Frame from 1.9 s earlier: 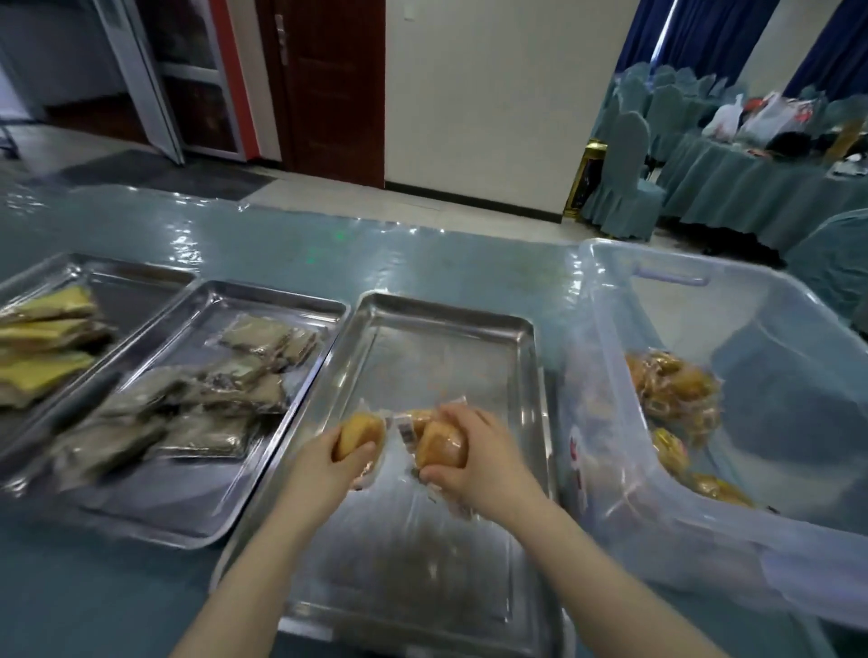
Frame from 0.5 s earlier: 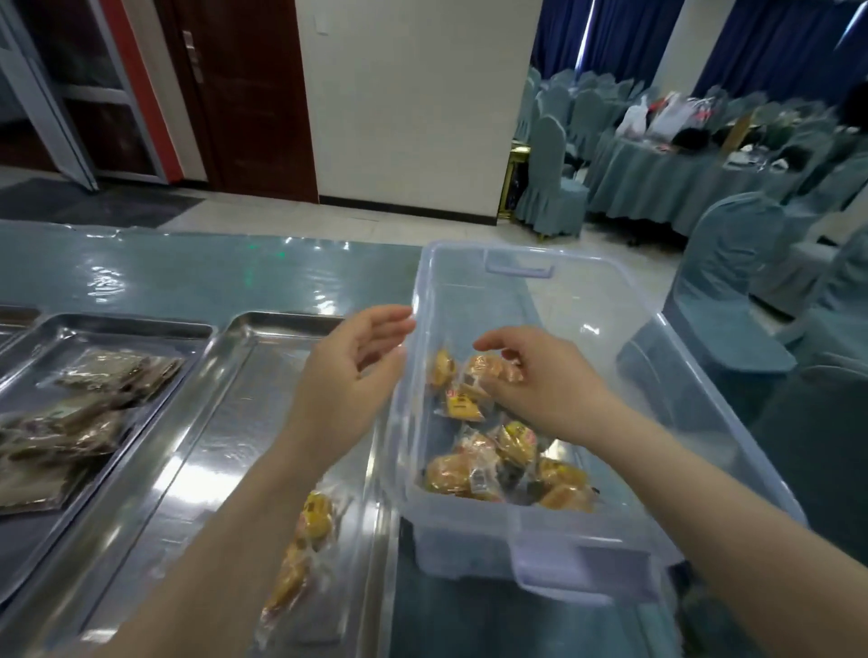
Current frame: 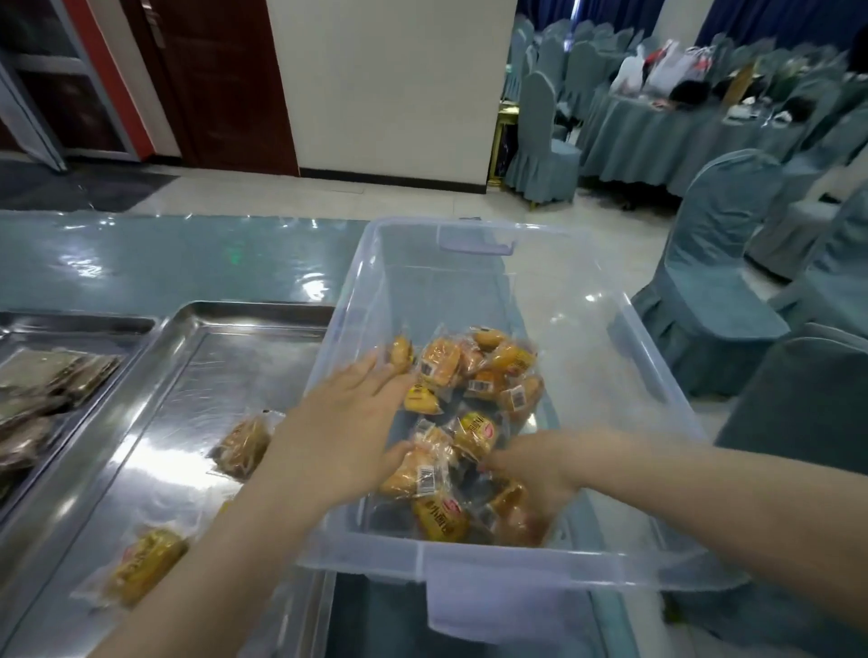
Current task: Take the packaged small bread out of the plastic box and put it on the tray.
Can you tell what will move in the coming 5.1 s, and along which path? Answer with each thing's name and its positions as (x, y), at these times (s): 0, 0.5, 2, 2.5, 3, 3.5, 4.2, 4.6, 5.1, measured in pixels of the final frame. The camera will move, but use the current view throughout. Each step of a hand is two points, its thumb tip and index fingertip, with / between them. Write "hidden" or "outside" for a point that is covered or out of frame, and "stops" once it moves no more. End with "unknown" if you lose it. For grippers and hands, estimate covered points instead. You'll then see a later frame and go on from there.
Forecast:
bunch of packaged small breads: (423, 461) (423, 461) (423, 461) (424, 456) (423, 453) (425, 450) (425, 343) (368, 280) (58, 419)
bunch of packaged small breads: (513, 505) (510, 478) (493, 429) (509, 394) (495, 409) (496, 410) (483, 331) (466, 259) (197, 336)
left hand: (423, 431)/(424, 353) (427, 428)/(423, 359) (428, 428)/(428, 367) (454, 432)/(464, 374) (398, 470)/(455, 426) (420, 451)/(447, 443) (440, 331)/(449, 326) (384, 269)/(382, 256) (86, 404)/(46, 390)
right hand: (529, 523)/(477, 465) (523, 491)/(473, 465) (515, 444)/(487, 413) (524, 403)/(507, 376) (528, 404)/(500, 380) (524, 412)/(502, 383) (502, 351)/(494, 320) (444, 300)/(464, 264) (157, 403)/(157, 342)

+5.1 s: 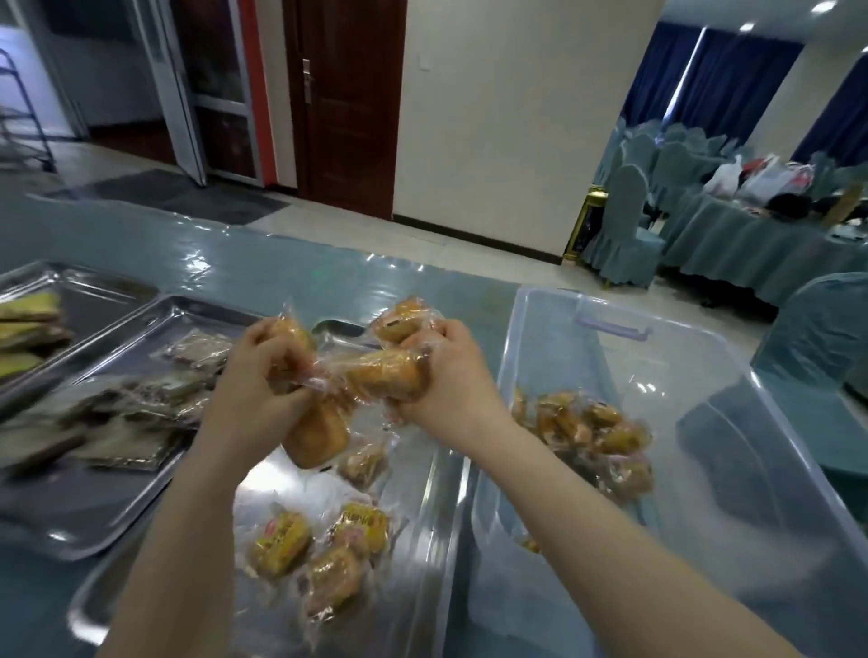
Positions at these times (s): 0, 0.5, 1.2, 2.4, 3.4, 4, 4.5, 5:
bunch of packaged small breads: (305, 400) (264, 518) (277, 497) (277, 497) (277, 497) hidden hidden hidden
bunch of packaged small breads: (393, 355) (348, 477) (359, 461) stops
bunch of packaged small breads: hidden hidden hidden (533, 542) (604, 459) (618, 446) (619, 452) (609, 451)
left hand: (326, 393)/(314, 376) (289, 508)/(278, 473) (300, 424)/(297, 362) (560, 441)/(566, 380) (562, 458)/(565, 399) (622, 414)/(618, 380) (563, 472)/(561, 396) (540, 445)/(559, 406)
right hand: (383, 405)/(388, 356) (307, 527)/(336, 439) (341, 392)/(340, 354) (560, 578)/(506, 532) (615, 476)/(576, 438) (646, 469)/(618, 424) (620, 516)/(608, 423) (635, 467)/(614, 427)

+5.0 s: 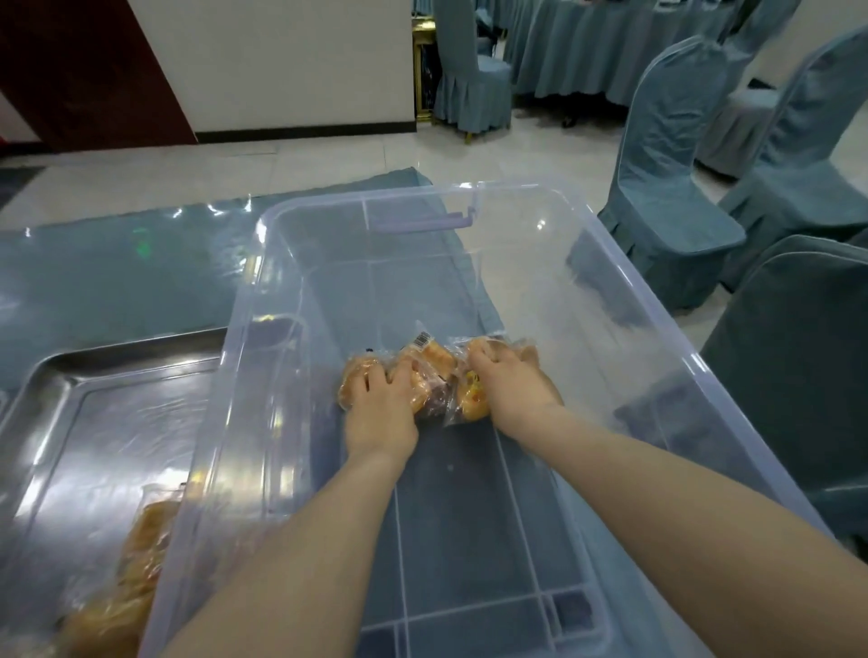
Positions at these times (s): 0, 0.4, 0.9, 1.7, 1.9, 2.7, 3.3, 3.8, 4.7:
bunch of packaged small breads: (391, 380) (393, 324) outside outside outside outside stops
bunch of packaged small breads: (477, 383) (469, 323) (215, 287) (146, 603) (131, 597) (168, 617) stops
packaged small bread: hidden hidden (417, 383) (417, 383) (417, 383) (417, 383) (417, 383) (417, 383) (403, 338)
bunch of packaged small breads: hidden hidden (466, 390) (466, 390) (466, 390) (466, 390) (466, 390) (462, 380) (437, 334)
left hand: (396, 414)/(403, 353) (395, 342)/(378, 288) outside outside outside outside (293, 403)/(300, 322) (424, 356)/(407, 280) (413, 360)/(392, 330)
right hand: (509, 391)/(476, 350) (497, 334)/(469, 280) (146, 384)/outside outside/(64, 614) outside/(64, 594) outside (449, 375)/(438, 326) (447, 393)/(430, 322) (439, 345)/(433, 320)

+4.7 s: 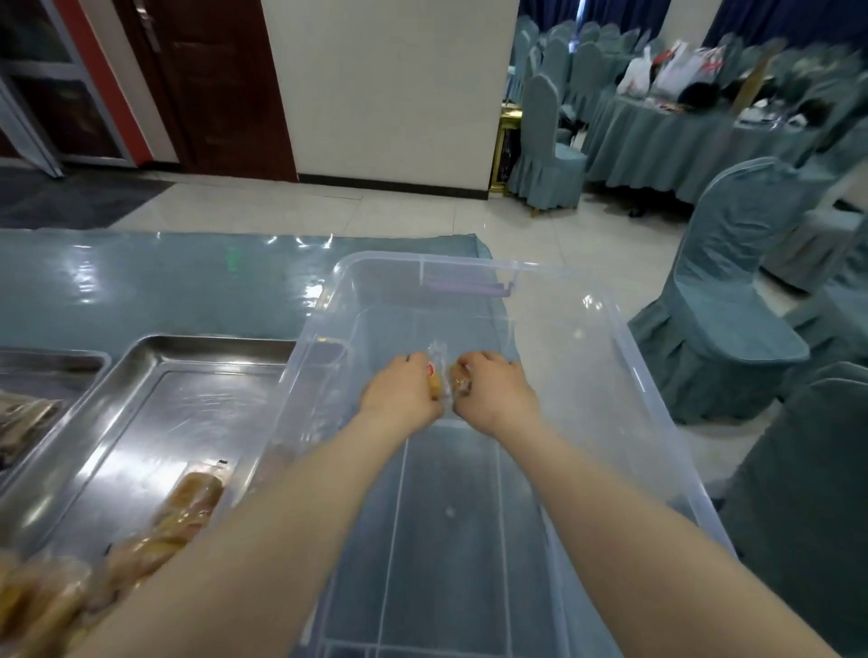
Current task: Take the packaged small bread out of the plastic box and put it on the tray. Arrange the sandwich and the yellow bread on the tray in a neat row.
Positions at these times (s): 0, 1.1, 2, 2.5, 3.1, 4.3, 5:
packaged small bread: (431, 379) outside (76, 533) (46, 510) stops
bunch of packaged small breads: (462, 381) outside (196, 511) (230, 505) (230, 505) hidden hidden
wrapped brown sandwich: (32, 422) (32, 422) (32, 422) (32, 422) (32, 422) (32, 422) (35, 393)
left hand: (436, 399)/(423, 370) outside (74, 617)/(66, 499) outside outside outside outside
right hand: (461, 391)/(461, 368) outside (79, 596)/(134, 506) outside/(20, 464) outside outside (2, 407)/(18, 388)

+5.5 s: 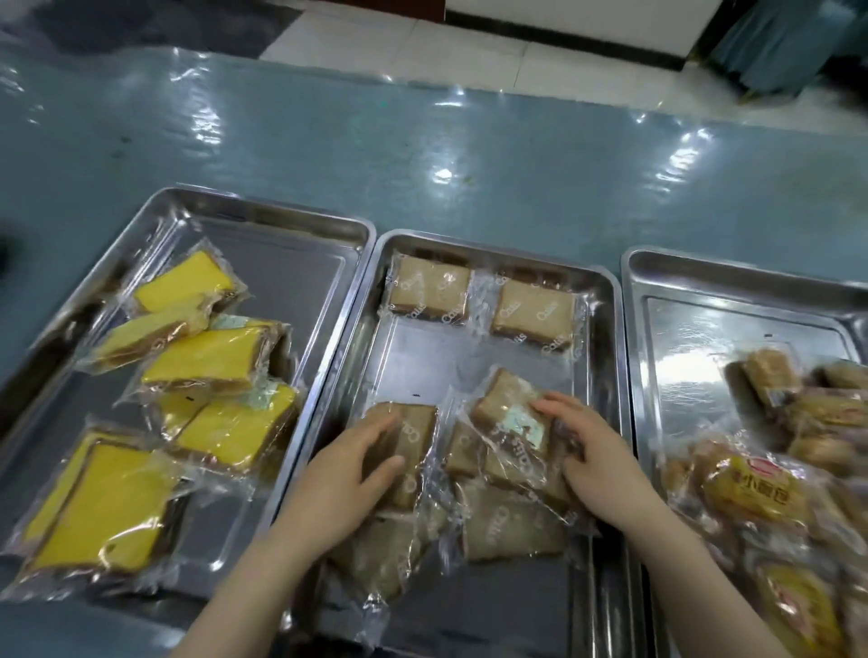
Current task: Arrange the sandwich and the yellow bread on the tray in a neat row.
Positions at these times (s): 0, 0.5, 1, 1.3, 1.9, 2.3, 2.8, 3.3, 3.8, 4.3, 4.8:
wrapped brown sandwich: (513, 418) (518, 355) (515, 367) (530, 372) (533, 392) (529, 384) (528, 380) (532, 386) stops
wrapped brown sandwich: (403, 448) (398, 429) (402, 415) (402, 414) (435, 371) (417, 361) stops
wrapped brown sandwich: (384, 549) (384, 549) (384, 549) (384, 549) (384, 549) (384, 549) (384, 549) (390, 553) (385, 557) (402, 453) (404, 437)
wrapped brown sandwich: (529, 464) (529, 464) (529, 464) (529, 464) (529, 464) (529, 464) (529, 464) (511, 504) (514, 571) (533, 591) (463, 563)
left hand: (407, 456)/(405, 399) (431, 490)/(395, 396) (435, 472)/(398, 385) (434, 462)/(397, 386) (427, 404)/(443, 364) (469, 386)/(465, 340) (472, 368)/(461, 322) (396, 467)/(385, 408) (390, 617)/(394, 553) (382, 512)/(406, 455) (407, 552)/(417, 540)
right hand: (571, 456)/(526, 407) (549, 356)/(535, 352) (516, 357)/(518, 320) (532, 401)/(521, 365) (532, 422)/(509, 380) (501, 397)/(501, 348) (499, 394)/(500, 346) (491, 523)/(509, 441) (495, 588)/(528, 484) (516, 599)/(542, 503) (453, 575)/(488, 471)

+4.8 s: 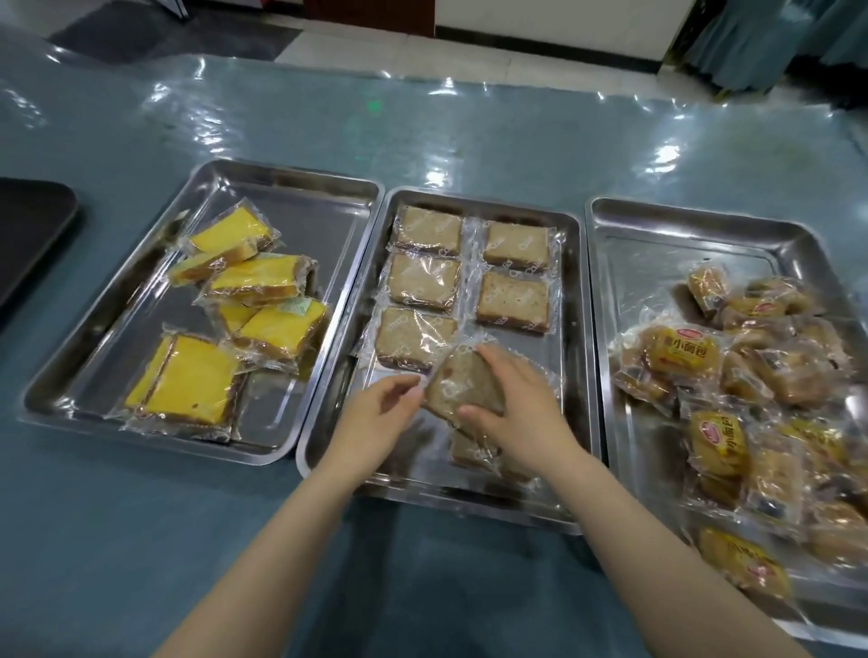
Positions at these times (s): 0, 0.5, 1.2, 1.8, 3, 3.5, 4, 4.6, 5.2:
wrapped brown sandwich: (461, 388) (375, 413) (384, 413) (403, 418) (395, 422) (395, 422) (395, 422) hidden hidden
wrapped brown sandwich: (529, 377) (499, 369) (511, 354) stops
wrapped brown sandwich: (486, 454) (486, 454) (491, 428) (500, 424) (526, 436) (526, 436) (526, 436) (526, 436) hidden
wrapped yellow bread slice: (229, 229) (229, 229) (229, 229) (229, 229) (229, 229) (229, 229) (229, 224) (250, 202) (254, 207)
wrapped yellow bread slice: (212, 262) (212, 262) (212, 262) (212, 262) (212, 262) (208, 251) (257, 276) (242, 256) (206, 239)
wrapped yellow bread slice: (256, 274) (256, 274) (256, 274) (256, 274) (256, 274) (259, 273) (310, 256) (336, 224) (333, 216)
left hand: (420, 388)/(427, 379) (349, 425)/(337, 387) (408, 442)/(409, 391) (403, 440)/(409, 385) (328, 333)/(315, 276) (168, 264)/(160, 214) (250, 235)/(247, 215) (263, 225)/(272, 218) (285, 233)/(276, 193)
right hand: (455, 406)/(479, 337) (483, 398)/(477, 372) (488, 424)/(495, 397) (497, 419)/(508, 370) (379, 332)/(385, 304) (249, 279)/(256, 258) (307, 236)/(331, 216) (305, 233)/(313, 211) (281, 242)/(301, 203)

